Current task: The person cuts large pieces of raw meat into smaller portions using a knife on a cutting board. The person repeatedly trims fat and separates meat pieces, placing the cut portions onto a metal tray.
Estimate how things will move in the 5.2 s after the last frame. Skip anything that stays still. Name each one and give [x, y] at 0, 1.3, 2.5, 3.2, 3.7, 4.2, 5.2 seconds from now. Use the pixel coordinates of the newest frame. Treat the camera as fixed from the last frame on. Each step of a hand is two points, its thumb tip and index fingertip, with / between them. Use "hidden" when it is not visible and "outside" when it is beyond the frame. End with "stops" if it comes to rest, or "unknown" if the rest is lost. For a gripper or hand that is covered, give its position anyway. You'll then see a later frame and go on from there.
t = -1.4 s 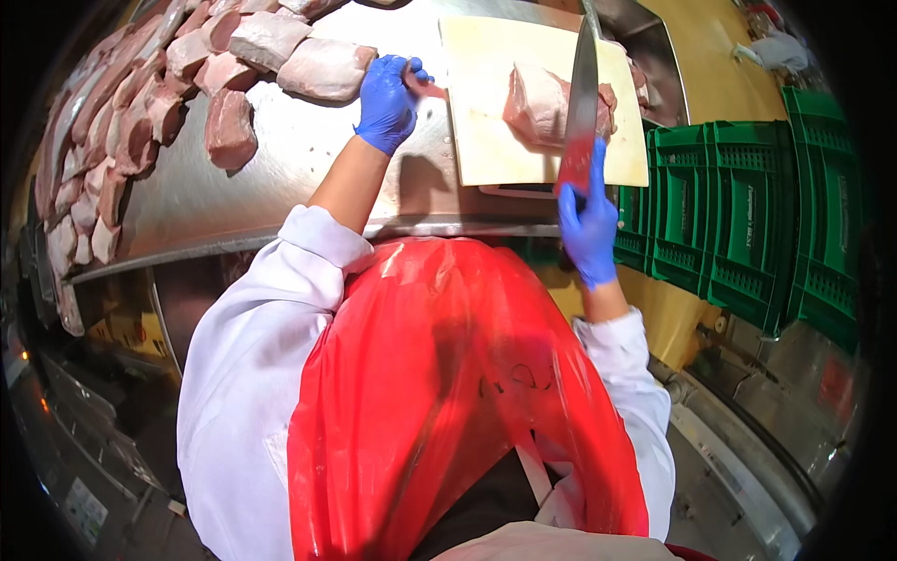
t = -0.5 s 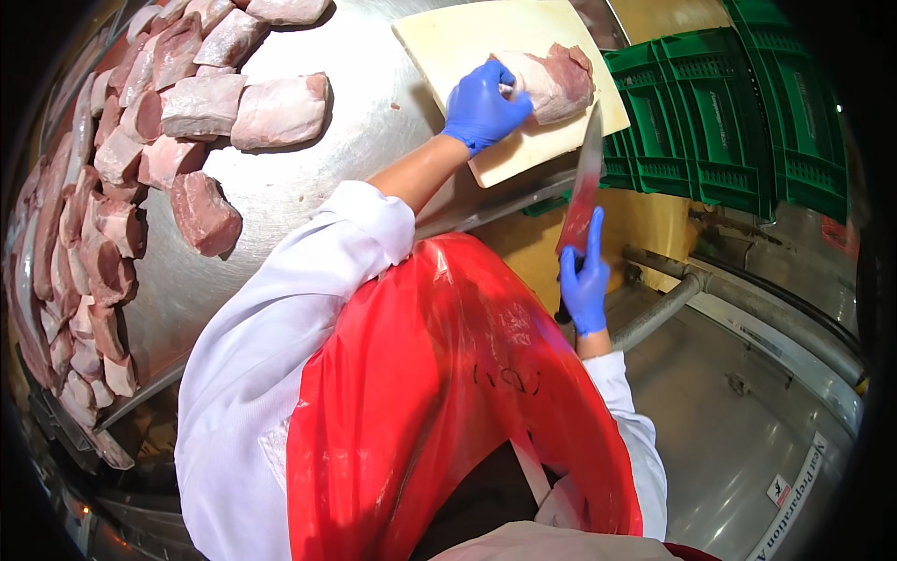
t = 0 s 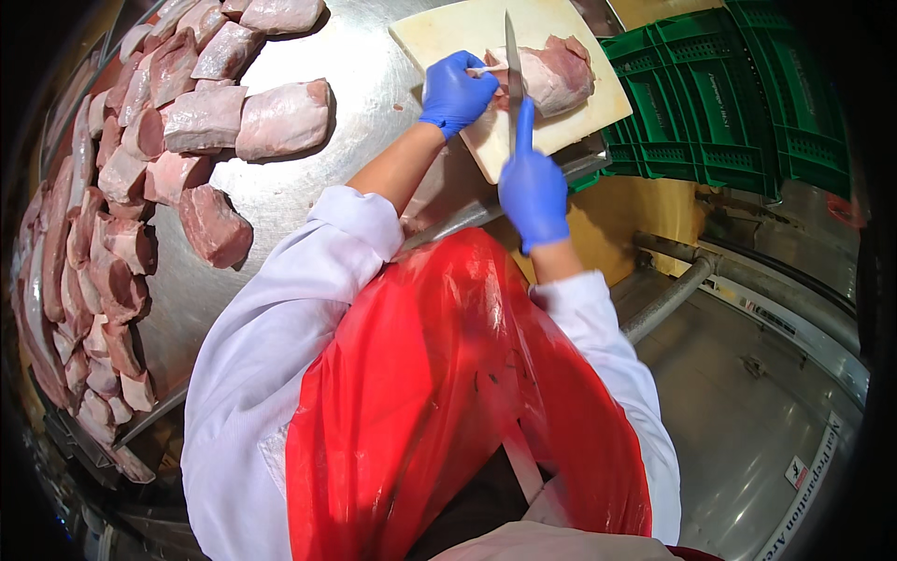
large knife with black handle: [516, 105] [518, 138] [625, 194] [697, 129] [660, 144] outside [563, 63]
pork loin piece with ragged end: [547, 77] [551, 83] [551, 83] [551, 83] [551, 83] [577, 96] [548, 87]
flat fatty meat trimming: [491, 76] [498, 76] [290, 53] [550, 203] hidden hidden hidden
left hand: [490, 77]/[480, 74] [477, 50]/[471, 51] [280, 66]/[275, 66] [558, 171]/[548, 168] [491, 56]/[491, 42] [549, 114]/[517, 105] [507, 76]/[501, 81]
right hand: [515, 162]/[534, 106] [526, 175]/[536, 118] [641, 228]/[640, 189] [692, 152]/[710, 124] [648, 165]/[652, 144] [563, 6]/outside [565, 85]/[572, 41]

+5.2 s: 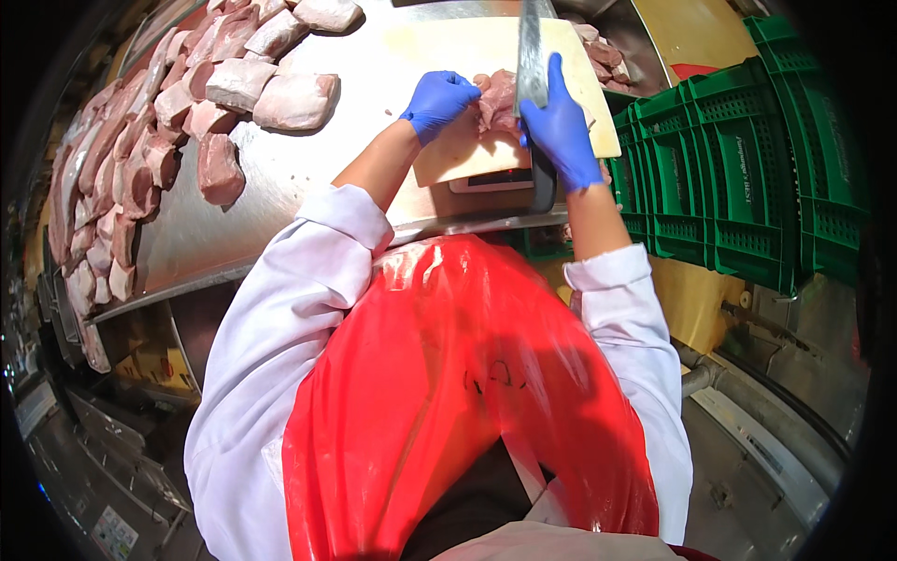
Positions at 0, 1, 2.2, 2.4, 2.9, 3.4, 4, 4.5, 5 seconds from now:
large knife with black handle: [533, 81] [523, 147] [533, 114] [529, 156] [501, 134] [524, 131] [494, 158] [506, 150] [610, 204]
pork loin piece with ragged end: [510, 104] [549, 115] stops
ragged meat offcut: hidden [494, 112] [429, 90] [429, 90] [429, 90] [401, 72] [407, 76] [438, 85] hidden
left hand: [477, 92]/[473, 97] [494, 81]/[489, 89] [491, 132]/[483, 119] [483, 130]/[477, 124] [471, 133]/[466, 130] [459, 105]/[463, 82] [457, 104]/[461, 91] [445, 87]/[444, 67] [491, 80]/[494, 69]
right hand: [525, 102]/[551, 63] [529, 158]/[528, 113] [539, 165]/[549, 114] [551, 212]/[543, 160] [524, 195]/[510, 137] [524, 172]/[545, 120] [496, 203]/[513, 148] [510, 185]/[538, 134] [598, 232]/[640, 198]

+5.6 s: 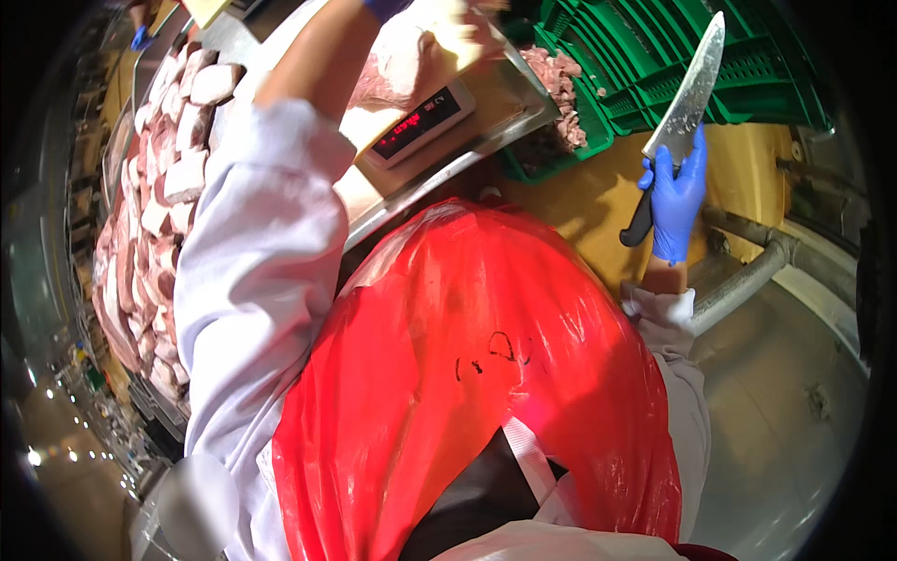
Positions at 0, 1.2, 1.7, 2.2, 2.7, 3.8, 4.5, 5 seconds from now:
large knife with black handle: [677, 129] [350, 51] [431, 159] [370, 107] [388, 61] [377, 98] [419, 72] [431, 122]
small lean meat slice: hidden hidden hidden [340, 89] [298, 100] [298, 100] [315, 103] [312, 102]
small meat scrap: hidden hidden hidden hidden hidden [364, 103] [351, 116] [356, 112]
left hand: outside [272, 86]/[282, 73] [366, 68]/[352, 64] [341, 81]/[338, 82] [288, 86]/[277, 85] [343, 111]/[343, 117] [336, 106]/[322, 86] [335, 103]/[320, 92]
right hand: [657, 147]/[686, 123] [366, 69]/[354, 24] [443, 215]/[446, 144] [391, 151]/[384, 100] [420, 89]/[386, 44] [444, 118]/[386, 89] [457, 101]/[423, 49] [501, 165]/[450, 121]

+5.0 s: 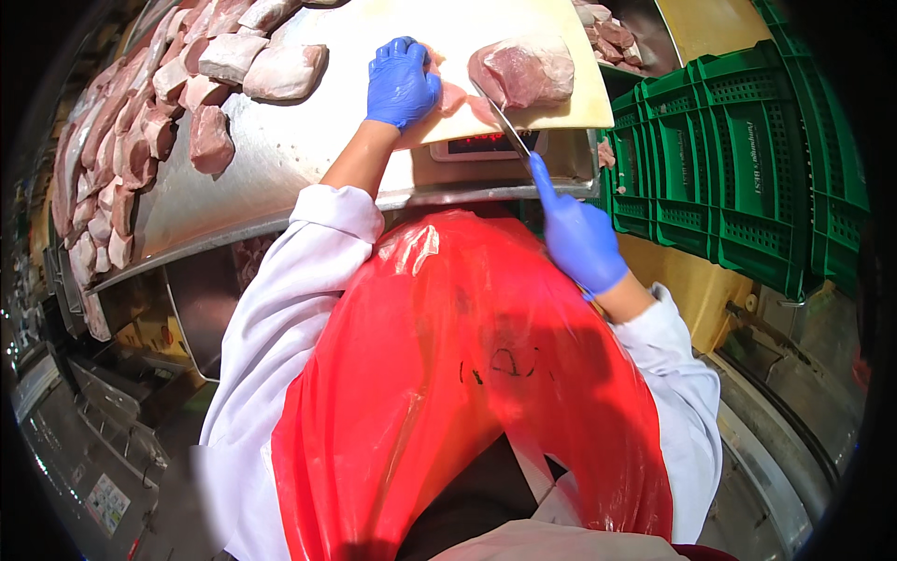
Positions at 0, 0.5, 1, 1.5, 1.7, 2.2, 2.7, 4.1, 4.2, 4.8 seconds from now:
large knife with black handle: [521, 149] [604, 196] [617, 179] [607, 151] [614, 165] [646, 210] [631, 193] [645, 186] [645, 183] [450, 51]
pork loin piece with ragged end: [521, 74] [521, 74] [521, 74] [521, 74] [531, 73] outside hidden hidden hidden hidden
pork loin piece with smooth fat cap: [285, 72] [285, 72] [285, 72] [285, 72] [285, 72] [285, 72] [295, 72] [529, 66] [526, 65] [508, 66]
small lean meat slice: [432, 65] [360, 65] hidden hidden hidden hidden hidden hidden hidden hidden
left hand: [438, 77]/[429, 59] [352, 62]/[343, 61] [200, 221]/[185, 233] [427, 110]/[397, 77] [528, 98]/[525, 34] outside [275, 91]/[296, 43] [496, 100]/[510, 23] [491, 102]/[493, 19] [358, 79]/[303, 63]
right hand: [555, 215]/[539, 159] [600, 239]/[626, 193] [611, 212]/[629, 180] [603, 180]/[618, 149] [608, 197]/[623, 166] [630, 236]/[649, 220] [611, 219]/[632, 199] [627, 211]/[647, 188] [626, 210]/[646, 188] [484, 95]/[463, 43]

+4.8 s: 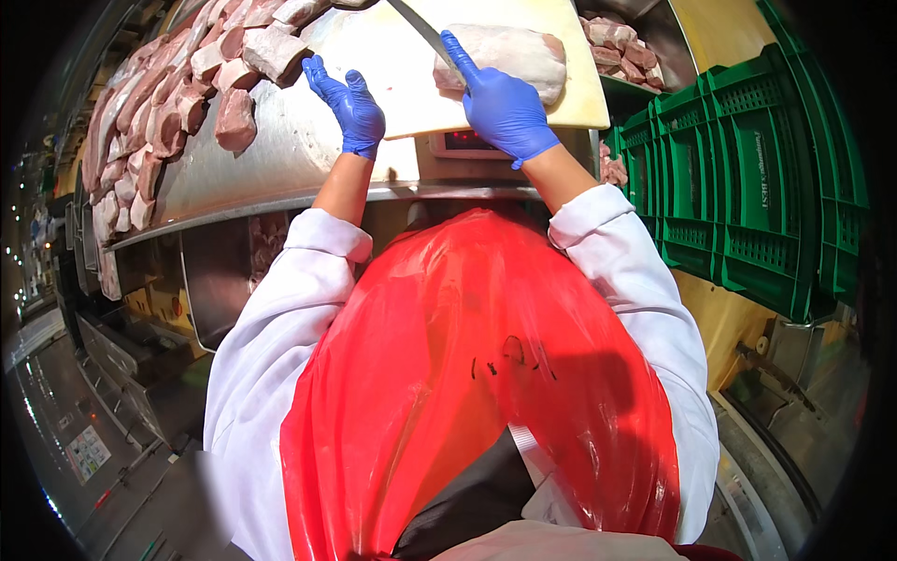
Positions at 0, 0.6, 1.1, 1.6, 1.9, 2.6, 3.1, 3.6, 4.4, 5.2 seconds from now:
large knife with black handle: [442, 49] [555, 121] [479, 113] [465, 65] [477, 142] [471, 51] [479, 172] [491, 18] [492, 37] [460, 123]
pork loin piece with smooth fat cap: [505, 63] [505, 63] [505, 63] [505, 63] [505, 63] [505, 63] [502, 64] [516, 60] [544, 65] [508, 68]
small pale meat sliver: hidden hidden [429, 88] [355, 53] [373, 64] hidden hidden hidden hidden hidden
thin pink meat slice: hidden hidden hidden hidden hidden [446, 74] [458, 73] [469, 72] [486, 76] [453, 65]
left hand: [358, 72]/[315, 57] [453, 97]/[446, 81] [421, 94]/[413, 91] [352, 54]/[352, 46] [379, 43]/[381, 45] [422, 65]/[415, 70] [480, 55]/[471, 50] [459, 53]/[462, 49] [477, 49]/[474, 47] [438, 41]/[437, 39]
right hand: [475, 92]/[453, 42] [582, 186]/[569, 128] [529, 165]/[495, 115] [479, 112]/[472, 58] [489, 206]/[487, 147] [467, 84]/[491, 38] [460, 216]/[498, 165] [470, 25]/[512, 17] [480, 40]/[512, 18] [471, 202]/[477, 137]

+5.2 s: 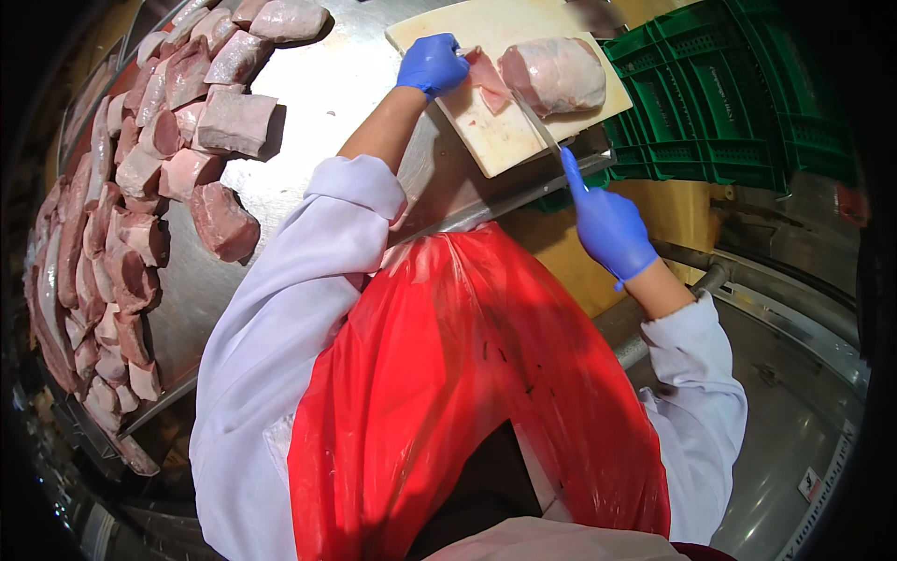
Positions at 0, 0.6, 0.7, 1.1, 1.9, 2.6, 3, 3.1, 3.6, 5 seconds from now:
large knife with black handle: [551, 143] [638, 206] [647, 208] [674, 202] [628, 95] [709, 157] [668, 149] [647, 127] [542, 103] [586, 146]
thin pink meat slice: [485, 80] outside hidden hidden hidden [661, 104] hidden hidden hidden hidden
left hand: [463, 57]/[455, 54] outside outside outside/[668, 1] [250, 439]/[253, 440] [666, 113]/[659, 90] outside [429, 12]/[424, 7] [369, 89]/[372, 71] [485, 113]/[480, 112]
right hand: [591, 211]/[575, 154] [634, 230]/[656, 196] [643, 230]/[666, 200] [666, 221]/[686, 200] [635, 124]/[635, 86] [699, 174]/[709, 156] [660, 169]/[667, 147] [641, 149]/[649, 119] [560, 139]/[554, 92] [609, 202]/[601, 145]

